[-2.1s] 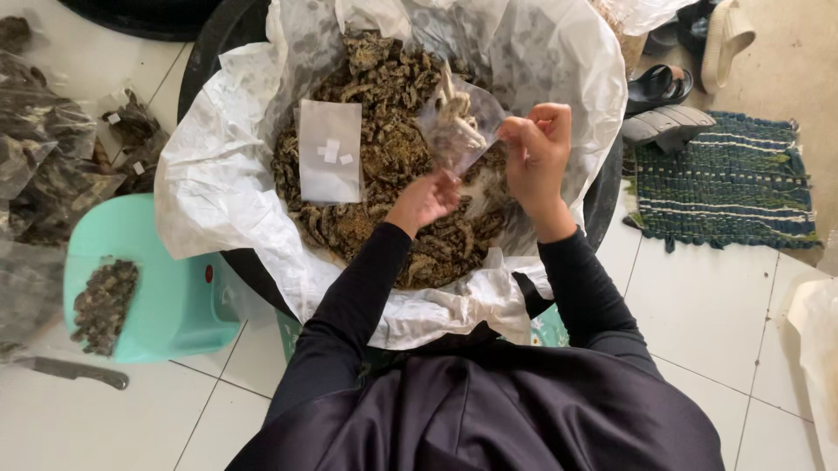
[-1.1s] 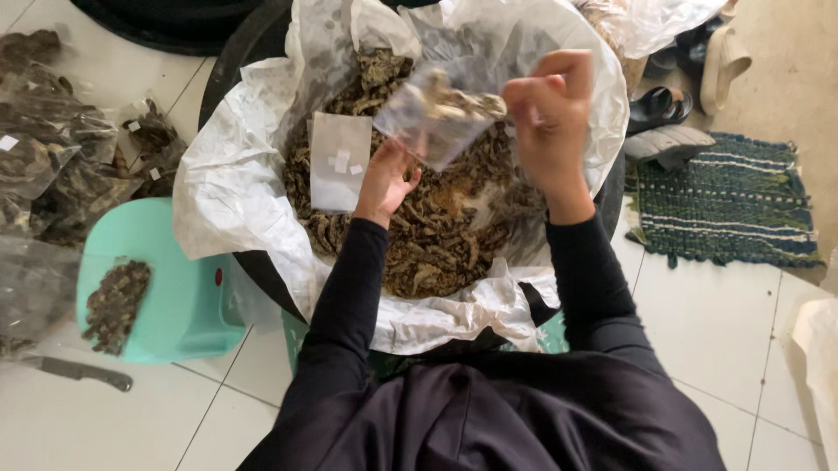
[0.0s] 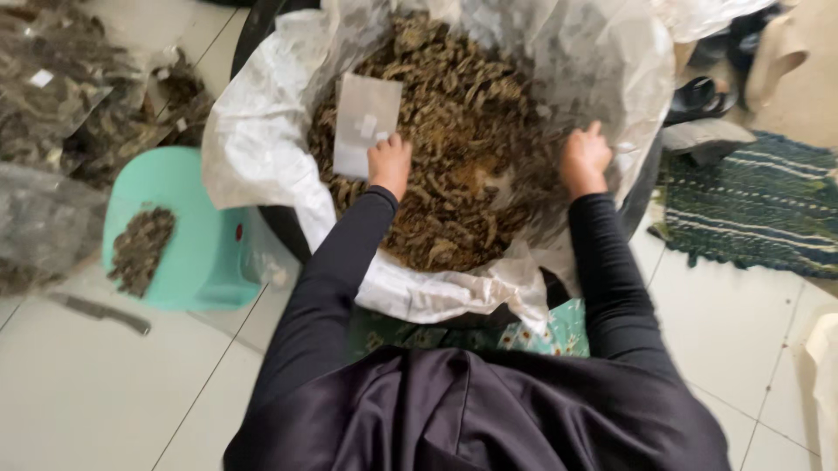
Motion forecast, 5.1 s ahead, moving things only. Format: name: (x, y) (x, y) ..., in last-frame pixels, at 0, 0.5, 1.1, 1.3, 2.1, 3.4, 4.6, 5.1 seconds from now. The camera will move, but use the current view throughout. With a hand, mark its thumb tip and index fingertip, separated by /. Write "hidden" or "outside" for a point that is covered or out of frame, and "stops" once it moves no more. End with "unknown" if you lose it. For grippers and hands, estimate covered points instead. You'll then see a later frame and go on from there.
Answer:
clear plastic bag of dried pieces: (545, 164) (538, 142) (539, 141) (537, 143) (546, 143) stops
stack of empty clear plastic bags with white labels: (367, 126) (371, 106) (373, 114) (372, 102) (367, 91) stops
clear plastic bag with a white label: hidden hidden hidden hidden (404, 97) (348, 113) (401, 115) (397, 108)
left hand: (394, 158)/(398, 145) (384, 148)/(387, 121) (386, 143)/(392, 112) (380, 133)/(380, 115) (442, 117)/(420, 111) (305, 93)/(286, 106) (359, 107)/(385, 117) (354, 114)/(384, 114)
right hand: (574, 151)/(576, 142) (555, 136)/(559, 111) (543, 135)/(551, 114) (542, 134)/(549, 113) (467, 157)/(443, 122) (427, 175)/(444, 144) (459, 117)/(430, 96) (403, 54)/(431, 47)

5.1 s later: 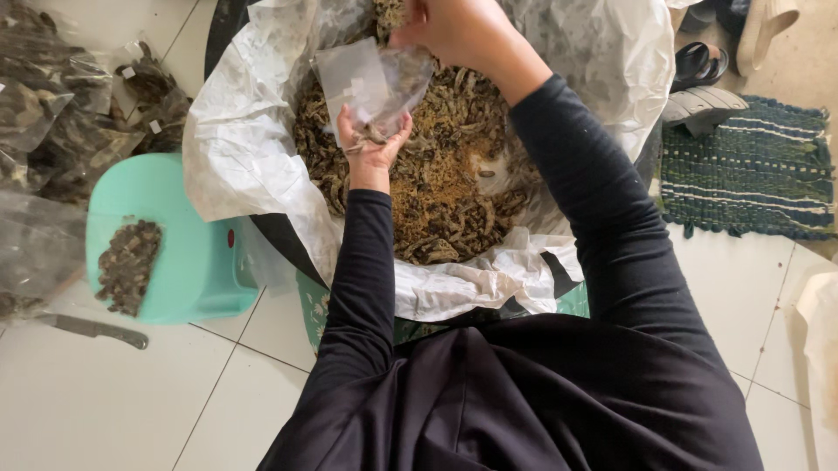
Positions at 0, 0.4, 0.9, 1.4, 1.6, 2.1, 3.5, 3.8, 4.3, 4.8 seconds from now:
clear plastic bag with a white label: (386, 97) (355, 75) (291, 92) (278, 103) (279, 101) (300, 96) (389, 94) (376, 97) (370, 106) (381, 108)
left hand: (341, 106)/(372, 104) (315, 100)/(350, 82) (244, 102)/(276, 79) (230, 109)/(262, 87) (232, 108)/(264, 88) (252, 101)/(286, 81) (338, 105)/(362, 89) (319, 118)/(356, 94) (302, 95)/(332, 67) (323, 92)/(346, 72)
right hand: (394, 42)/(423, 33) (409, 52)/(423, 48) (273, 134)/(268, 121) (310, 211)/(298, 190) (360, 228)/(334, 194) (387, 243)/(374, 234) (410, 82)/(425, 29) (415, 86)/(407, 76) (414, 138)/(407, 118) (427, 129)/(440, 127)

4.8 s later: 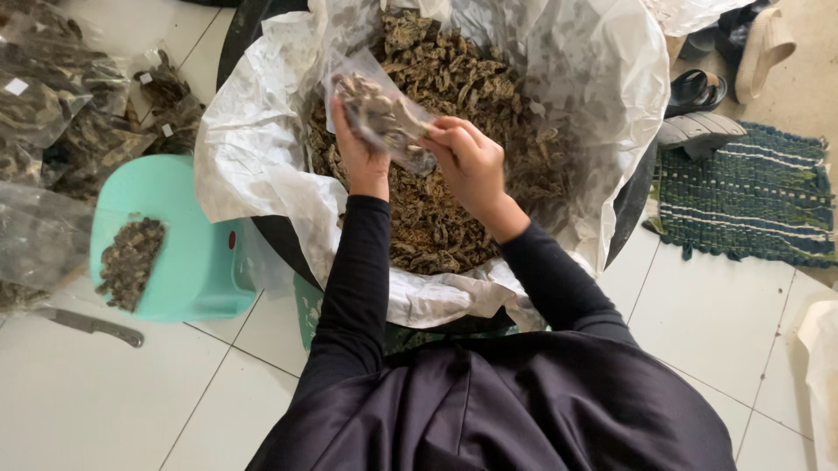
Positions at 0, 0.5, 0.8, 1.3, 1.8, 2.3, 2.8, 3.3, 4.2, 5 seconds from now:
clear plastic bag with a white label: (382, 118) (355, 116) (328, 114) (338, 115) (381, 117) (402, 119) (407, 121) (414, 117) (401, 106) (388, 93)
handful of dried brown pieces: hidden hidden hidden (389, 195) (445, 190) (440, 69) (450, 91) (460, 92) hidden hidden
left hand: (329, 101)/(352, 83) (326, 105)/(342, 96) (290, 103)/(303, 95) (302, 101)/(315, 94) (342, 109)/(359, 97) (363, 120)/(385, 105) (373, 123)/(394, 109) (376, 122)/(392, 109) (369, 114)/(385, 97) (350, 109)/(372, 86)
right hand: (426, 139)/(438, 137) (423, 113)/(413, 104) (381, 233)/(347, 198) (388, 211)/(378, 205) (438, 203)/(444, 195) (419, 95)/(429, 76) (459, 103)/(461, 89) (461, 91)/(471, 85) (439, 103)/(432, 90) (431, 87)/(426, 71)

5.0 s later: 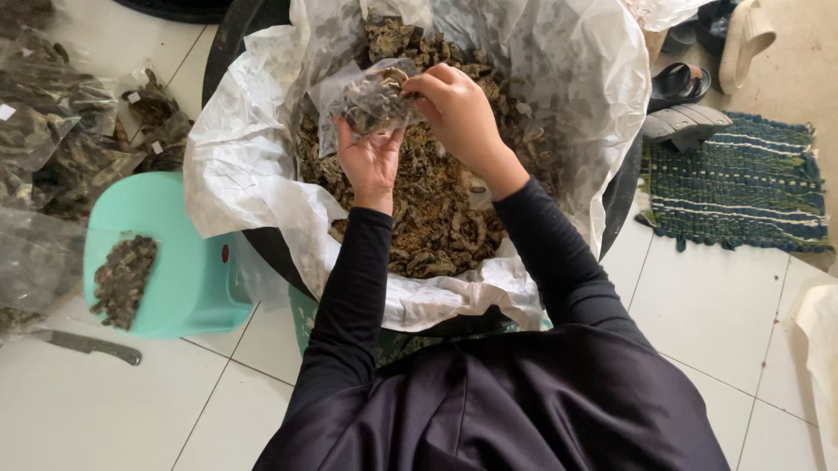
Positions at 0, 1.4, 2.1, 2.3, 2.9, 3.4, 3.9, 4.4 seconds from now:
tangled clump of dried pieces: hidden (492, 78) (444, 130) (398, 122) (437, 141) (433, 145) (424, 142) (424, 121)
left hand: (336, 118)/(357, 94) (349, 102)/(351, 99) (455, 146)/(449, 120) (396, 120)/(388, 123) (412, 187)/(390, 127) (440, 159)/(423, 128) (430, 151)/(403, 169) (422, 122)/(420, 128)
right hand: (412, 93)/(407, 78) (477, 88)/(487, 54) (462, 137)/(459, 124) (450, 144)/(458, 133) (447, 156)/(447, 128) (438, 158)/(442, 135) (437, 132)/(439, 120) (438, 132)/(433, 113)

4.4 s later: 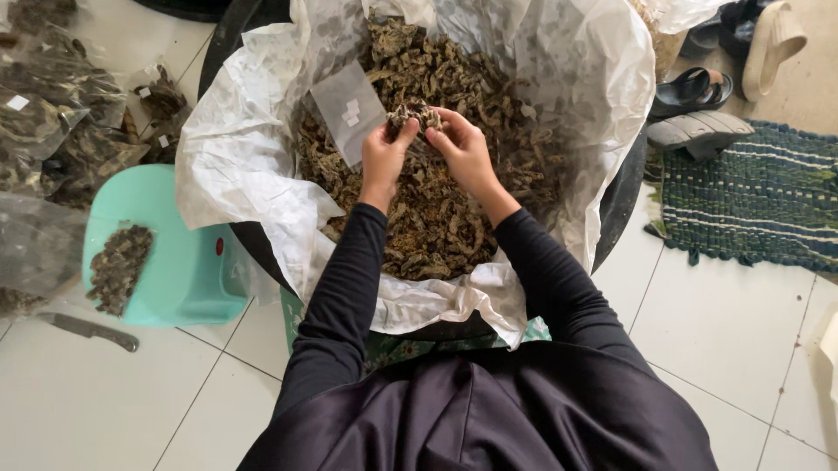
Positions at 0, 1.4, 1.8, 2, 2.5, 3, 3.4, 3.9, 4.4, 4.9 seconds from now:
small cluster of dried strips: hidden hidden hidden hidden hidden hidden (418, 191) (408, 137) hidden hidden
left hand: (413, 121)/(413, 128) (415, 140)/(416, 121) (414, 134)/(415, 127) (417, 134)/(418, 127) (407, 155)/(403, 163) (403, 175)/(384, 184) (407, 183)/(386, 189) (413, 143)/(414, 150) (406, 188)/(377, 188) (321, 153)/(322, 140)
right hand: (428, 131)/(424, 112) (436, 135)/(423, 127) (430, 144)/(426, 120) (429, 140)/(426, 128) (435, 156)/(420, 151) (426, 180)/(409, 165) (421, 201)/(430, 186) (415, 149)/(411, 154) (430, 171)/(444, 159) (426, 181)/(428, 155)

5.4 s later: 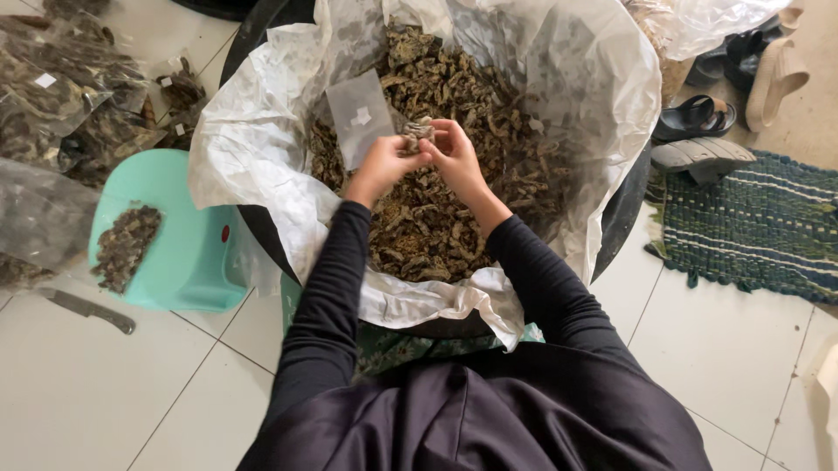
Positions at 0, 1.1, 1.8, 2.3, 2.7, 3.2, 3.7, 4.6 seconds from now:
small clump of dried pieces: (418, 132) (424, 135) (425, 139) (423, 150) hidden hidden hidden hidden
left hand: (429, 155)/(423, 156) (423, 142)/(429, 140) (409, 141)/(406, 134) (421, 173)/(416, 145) (411, 188)/(395, 163) (414, 160)/(405, 161) (395, 145)/(395, 135) (408, 133)/(411, 133)
right hand: (423, 144)/(426, 127) (432, 145)/(434, 130) (439, 155)/(438, 133) (427, 159)/(430, 166) (438, 179)/(439, 153) (423, 156)/(419, 157) (441, 63)/(468, 22) (456, 136)/(468, 109)

